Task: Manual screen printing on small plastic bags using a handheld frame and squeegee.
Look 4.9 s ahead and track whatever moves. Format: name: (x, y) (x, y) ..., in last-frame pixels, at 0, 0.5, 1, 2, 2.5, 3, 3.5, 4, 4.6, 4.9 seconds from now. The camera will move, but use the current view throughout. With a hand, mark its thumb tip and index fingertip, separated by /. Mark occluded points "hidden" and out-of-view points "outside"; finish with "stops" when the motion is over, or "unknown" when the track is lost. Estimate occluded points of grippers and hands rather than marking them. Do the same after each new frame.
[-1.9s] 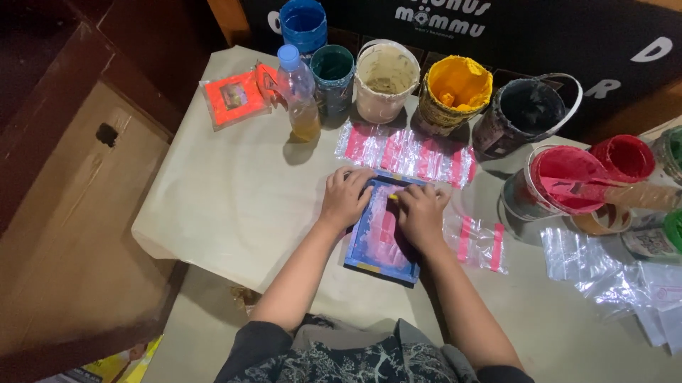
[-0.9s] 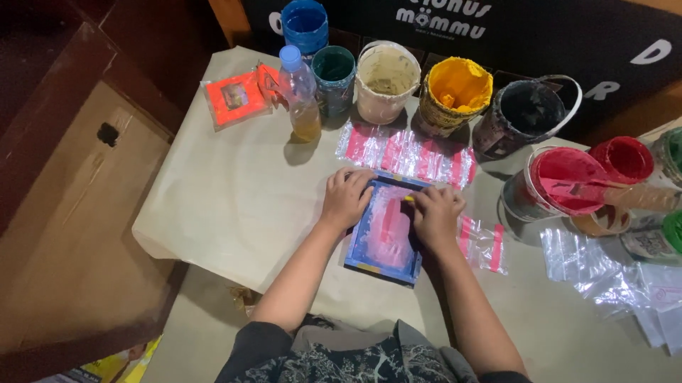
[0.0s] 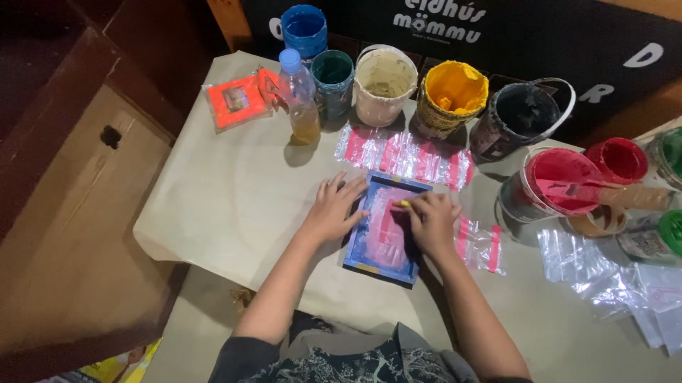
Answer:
small yellow squeegee: (404, 204) (396, 198) (386, 252) (382, 249) (395, 190) (383, 252) (410, 197) (393, 260) (406, 209) (400, 236)
left hand: (368, 211)/(369, 184) (363, 262)/(366, 201) stops
right hand: (408, 210)/(407, 204) (400, 204)/(398, 201) (390, 257)/(386, 253) (385, 253)/(383, 251) (396, 195)/(397, 193) (389, 256)/(383, 252) (411, 202)/(412, 200) (399, 266)/(394, 261) (415, 221)/(408, 210) (410, 246)/(402, 237)

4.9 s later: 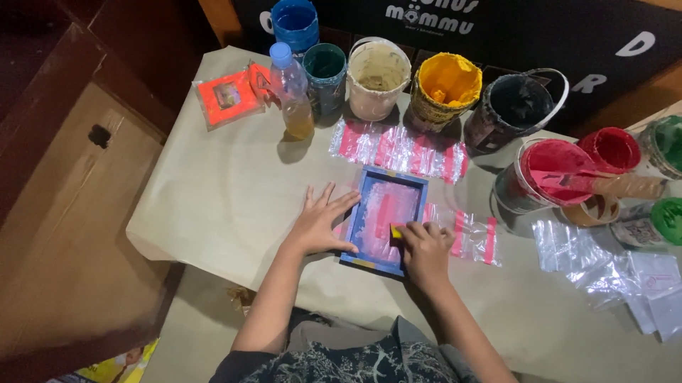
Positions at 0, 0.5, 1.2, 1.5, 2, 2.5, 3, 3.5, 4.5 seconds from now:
small yellow squeegee: (396, 231) (390, 253) (396, 231) (392, 248) (399, 196) (389, 242) (389, 204) (384, 237) (374, 251)
left hand: (358, 253)/(362, 196) (358, 255)/(362, 198) (359, 254)/(361, 197) (359, 254)/(362, 197) (359, 254)/(362, 196) (358, 253)/(362, 197) (359, 254)/(361, 198) (358, 254)/(361, 197) (359, 205)/(359, 198)
right hand: (407, 241)/(398, 231) (398, 260)/(393, 253) (404, 242)/(397, 231) (396, 255)/(393, 251) (403, 202)/(402, 198) (393, 249)/(389, 246) (400, 211)/(393, 204) (385, 241)/(383, 237) (381, 255)/(375, 249)

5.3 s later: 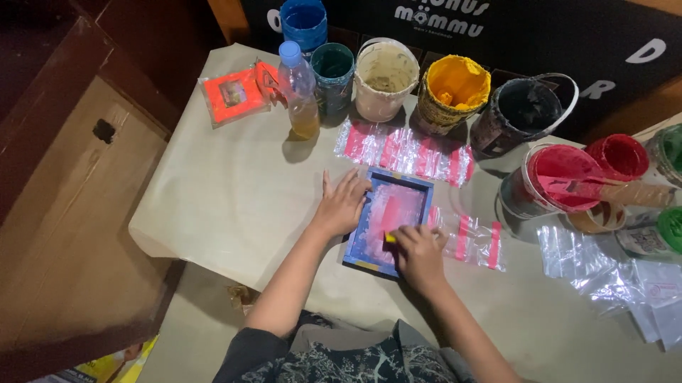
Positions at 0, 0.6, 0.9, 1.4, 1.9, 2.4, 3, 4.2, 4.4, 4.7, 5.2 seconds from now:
blue screen printing frame: (388, 222) (389, 222) (389, 224) (389, 224) (387, 224) (389, 224) (392, 226) (313, 210) (292, 202) (283, 191) (278, 186)
small yellow squeegee: (390, 237) (386, 267) (388, 268) (389, 267) (389, 267) (389, 267) (389, 267) (389, 267) (389, 267) (389, 267) hidden
clear plastic bag strip with pink stripes: (459, 236) (459, 236) (459, 236) (459, 236) (459, 236) (459, 236) (459, 236) (459, 236) (459, 236) (459, 236) (431, 226)
left hand: (365, 199)/(371, 191) (365, 200)/(371, 188) (365, 200)/(372, 186) (366, 223)/(347, 228) (359, 217)/(348, 226) (360, 217)/(350, 226) (362, 218)/(351, 228) (286, 207)/(276, 218) (263, 198)/(253, 209) (253, 185)/(242, 198) (318, 203)/(318, 195)
right hand: (399, 248)/(391, 236) (392, 275)/(387, 263) (380, 281)/(389, 263) (446, 249)/(447, 238) (446, 249)/(447, 239) (446, 249)/(446, 237) (446, 249)/(446, 238) (352, 257)/(345, 235) (330, 248)/(321, 227) (314, 239)/(305, 219) (459, 225)/(453, 214)

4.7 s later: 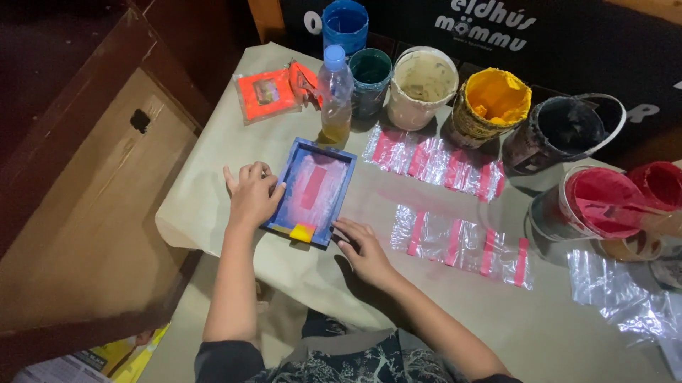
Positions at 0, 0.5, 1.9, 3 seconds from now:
clear plastic bag strip with pink stripes: (459, 244) (455, 239) (439, 200) (435, 164)
left hand: (283, 184)/(271, 196) (347, 207)/(347, 199) (379, 168)/(380, 165) (381, 134)/(381, 138)
right hand: (340, 243)/(333, 222) (488, 240)/(482, 229) (513, 212)/(514, 204) (497, 169)/(501, 160)

